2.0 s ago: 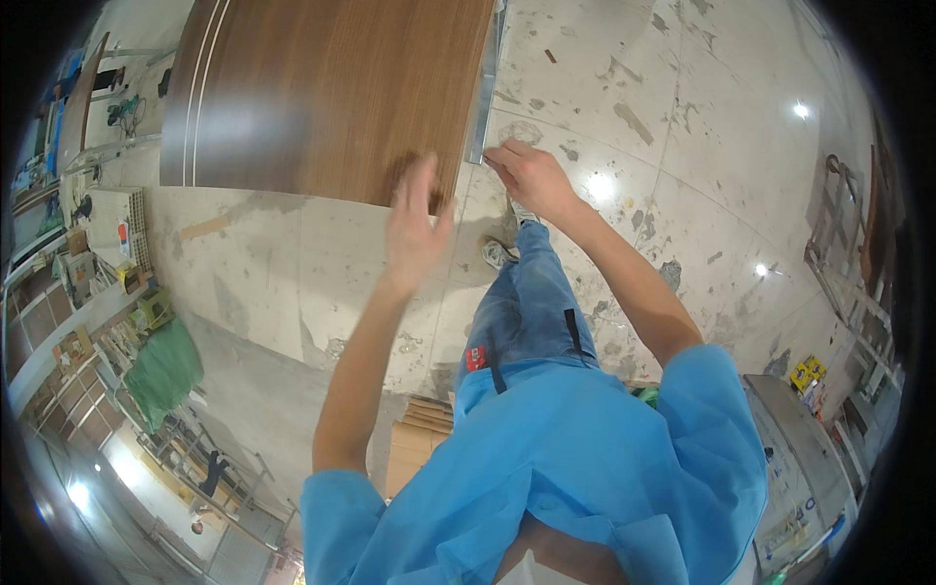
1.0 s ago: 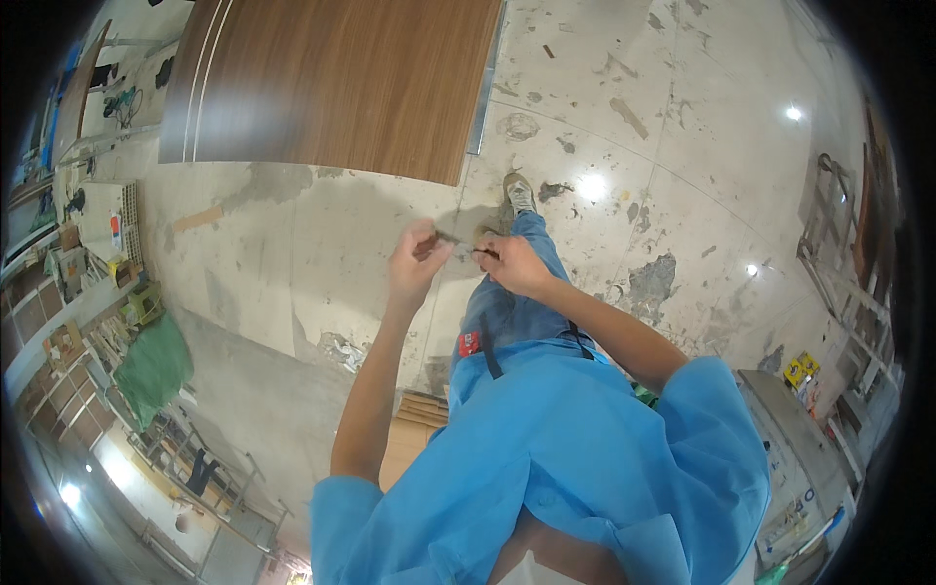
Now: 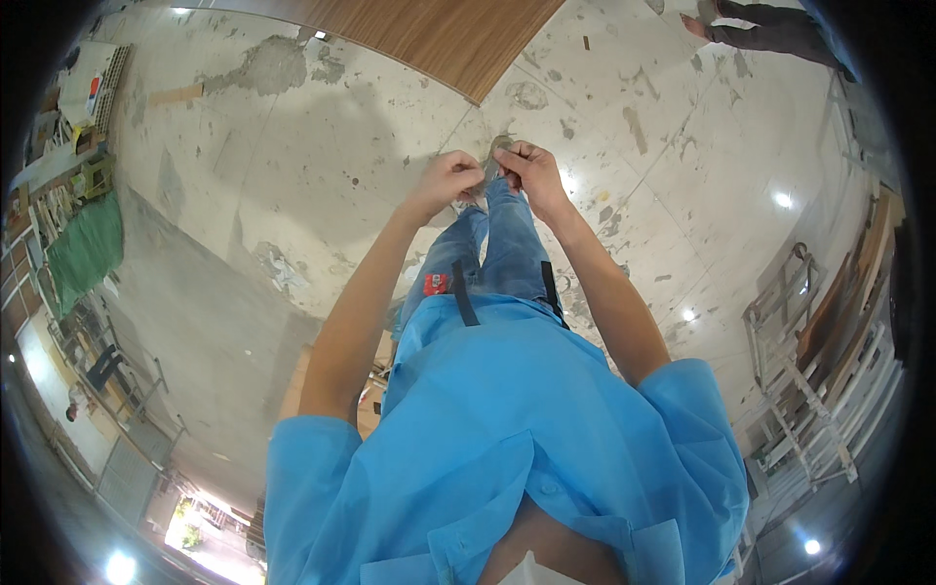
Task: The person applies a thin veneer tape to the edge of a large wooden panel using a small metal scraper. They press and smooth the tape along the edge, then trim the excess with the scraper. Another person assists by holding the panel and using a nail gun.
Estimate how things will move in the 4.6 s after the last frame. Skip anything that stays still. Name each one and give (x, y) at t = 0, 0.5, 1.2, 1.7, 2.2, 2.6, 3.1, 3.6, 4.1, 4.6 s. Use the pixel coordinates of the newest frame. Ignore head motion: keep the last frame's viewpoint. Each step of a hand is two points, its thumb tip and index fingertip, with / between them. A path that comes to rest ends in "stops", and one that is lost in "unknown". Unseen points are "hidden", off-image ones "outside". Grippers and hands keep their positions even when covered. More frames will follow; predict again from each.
small flat metal scraper blade: (490, 173) (556, 170) (518, 96) (474, 102) (474, 96) (425, 59) (333, 19) (263, 3) outside outside
left hand: (480, 174)/(481, 174) (469, 133)/(476, 84) (477, 90)/(504, 43) (469, 86)/(477, 84) (472, 79)/(477, 81) (419, 39)/(426, 43) (326, 4)/(331, 4) outside outside outside
right hand: (496, 152)/(506, 165) (563, 149)/(552, 148) (516, 112)/(515, 106) (471, 120)/(478, 121) (464, 116)/(470, 116) (424, 82)/(432, 78) (333, 39)/(339, 33) (264, 21)/(268, 14) (225, 19)/(228, 9) (196, 23)/(198, 16)

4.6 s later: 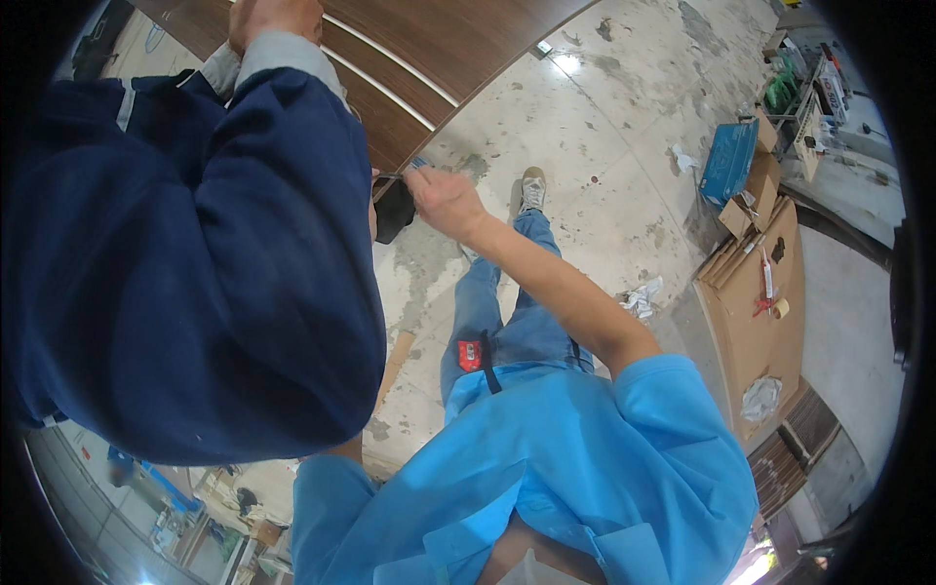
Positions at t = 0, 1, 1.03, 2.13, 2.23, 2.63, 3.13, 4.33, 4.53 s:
small flat metal scraper blade: (389, 175) (719, 131) (720, 133) outside outside outside outside outside outside
left hand: (372, 186)/(373, 177) (728, 148)/(721, 146) (726, 146)/(719, 146) (640, 71)/(643, 88) (637, 89)/(639, 105) (633, 162)/(602, 166) (648, 79)/(630, 73) (584, 198)/(555, 188) (574, 199)/(549, 193)
right hand: (418, 197)/(414, 185) (727, 155)/(720, 150) (727, 155)/(720, 150) outside outside outside outside (621, 0)/outside outside

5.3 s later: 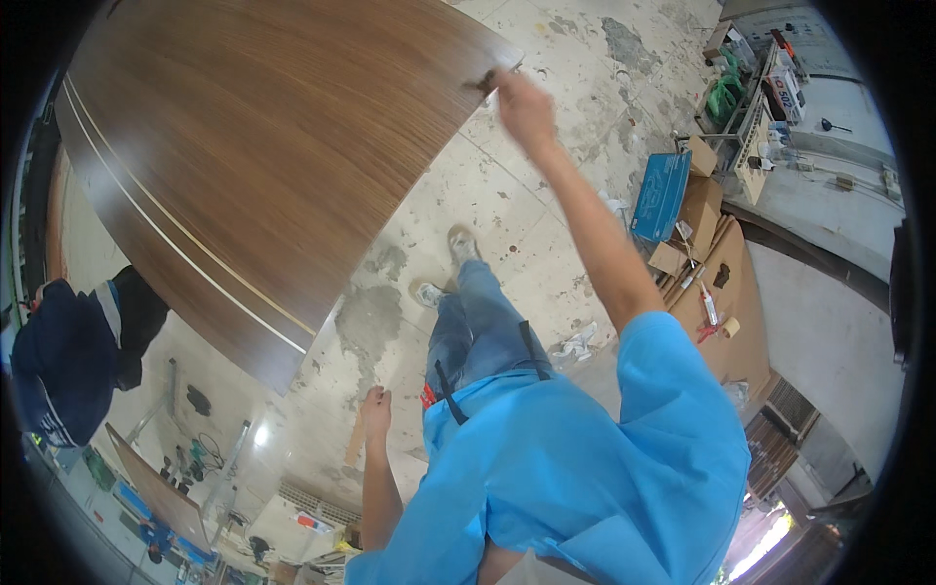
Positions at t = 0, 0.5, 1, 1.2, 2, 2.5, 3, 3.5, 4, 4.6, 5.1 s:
small flat metal scraper blade: (493, 79) (455, 120) (452, 127) (379, 219) (352, 255) (451, 302) (455, 324) (357, 290) (314, 322) (312, 343) (306, 335)
left hand: (387, 391)/(382, 387) (392, 367)/(387, 360) (390, 396)/(386, 389) (376, 407)/(373, 400) (344, 415)/(339, 401) (350, 349)/(314, 325) (356, 349)/(332, 326) (365, 436)/(352, 435) (340, 444)/(332, 436) (325, 456)/(319, 449) (323, 452)/(319, 445)
right hand: (493, 94)/(484, 79) (462, 139)/(446, 120) (446, 152)/(435, 130) (387, 234)/(378, 216) (357, 275)/(352, 256) (445, 316)/(446, 304) (454, 337)/(456, 326) (370, 306)/(361, 290) (325, 333)/(309, 324) (317, 350)/(298, 345) (313, 355)/(295, 346)

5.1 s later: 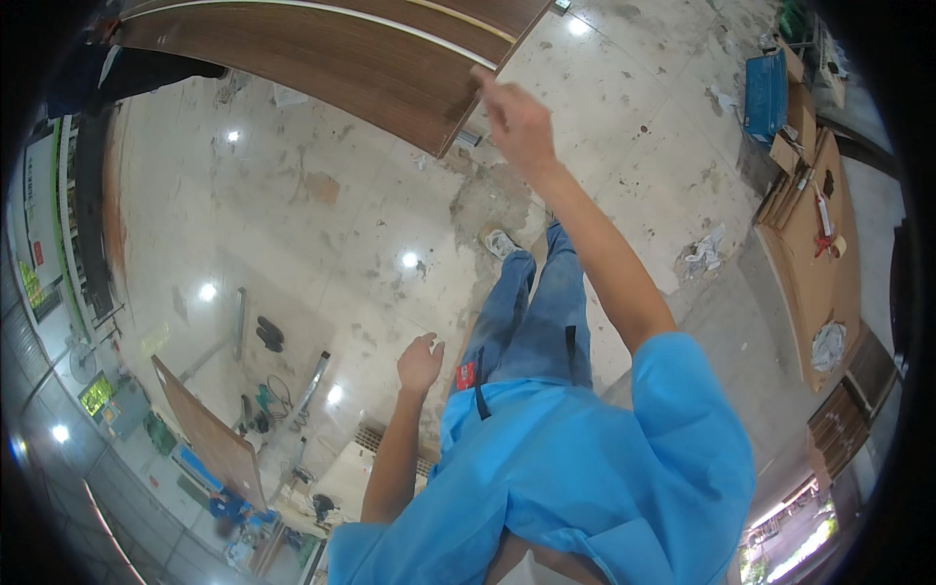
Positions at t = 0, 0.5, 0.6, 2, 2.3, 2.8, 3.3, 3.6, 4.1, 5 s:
small flat metal scraper blade: (480, 78) (450, 108) (428, 147) outside outside outside outside (546, 0) (479, 73) (643, 170)
left hand: (441, 344)/(434, 337) (435, 343)/(431, 337) (436, 341)/(432, 337) outside (626, 79)/(618, 75) (570, 166)/(557, 166) (520, 236)/(513, 235) (508, 266)/(500, 263) (478, 313)/(472, 312) (475, 84)/(477, 67)
right hand: (479, 121)/(462, 87) (469, 132)/(450, 102) (454, 159)/(428, 133) outside outside outside outside (545, 28)/outside (497, 107)/(475, 72) (636, 182)/(625, 184)

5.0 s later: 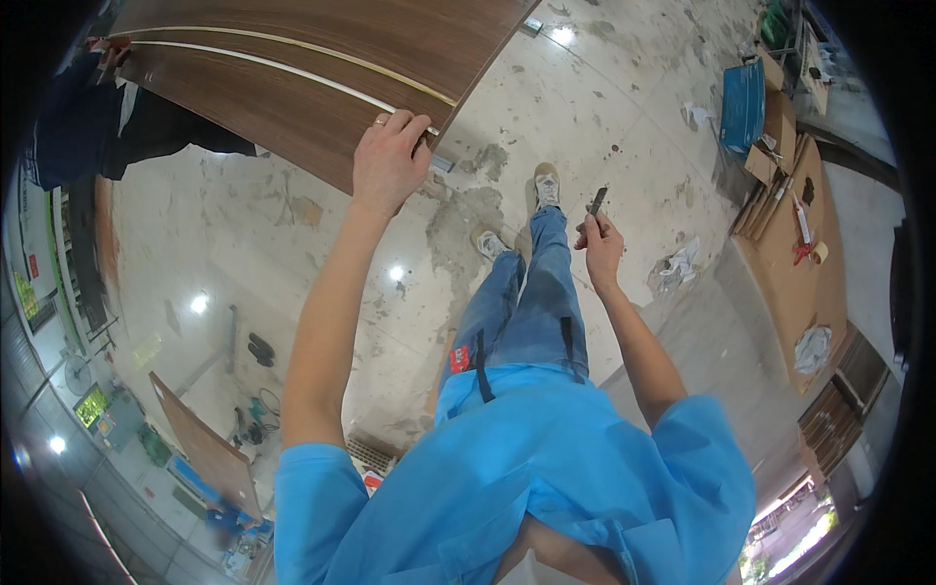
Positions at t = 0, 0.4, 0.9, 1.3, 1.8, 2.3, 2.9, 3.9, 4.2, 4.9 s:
small flat metal scraper blade: (597, 203) (609, 175) (613, 147) (616, 136) outside outside outside (503, 43) (503, 46) (437, 252)
left hand: (424, 143)/(425, 126) (466, 179)/(462, 172) (435, 146)/(427, 142) (487, 221)/(487, 225) (467, 295)/(462, 297) (482, 264)/(477, 270) (473, 273)/(468, 279) (446, 354)/(446, 353) (432, 360)/(433, 358) (383, 211)/(376, 200)
right hand: (588, 216)/(579, 217) (601, 188)/(592, 191) (607, 160)/(598, 160) (610, 144)/(604, 141) outside outside outside (502, 66)/(497, 41) (491, 78)/(488, 54) (444, 264)/(435, 250)

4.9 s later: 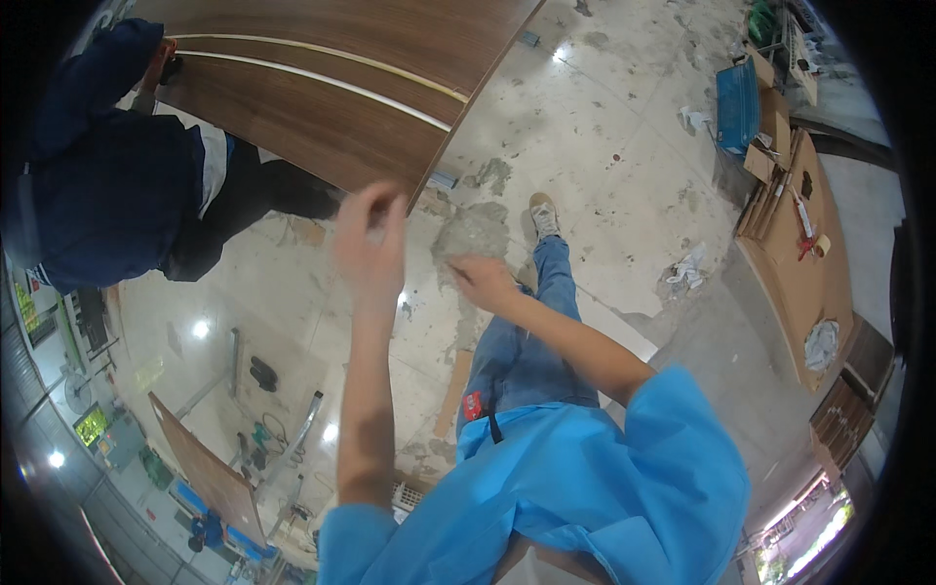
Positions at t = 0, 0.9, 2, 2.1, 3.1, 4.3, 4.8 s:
small flat metal scraper blade: (446, 262) outside (437, 233) (465, 223) (753, 119) outside outside
left hand: (393, 211)/(385, 200) (610, 204)/(602, 204) (486, 365)/(479, 363) (490, 359)/(482, 356) (522, 16)/outside (537, 5)/outside (628, 216)/(604, 213)
right hand: (454, 274)/(444, 259) (588, 10)/(582, 13) (449, 256)/(442, 243) (467, 243)/(465, 227) (754, 131)/(748, 126) outside outside

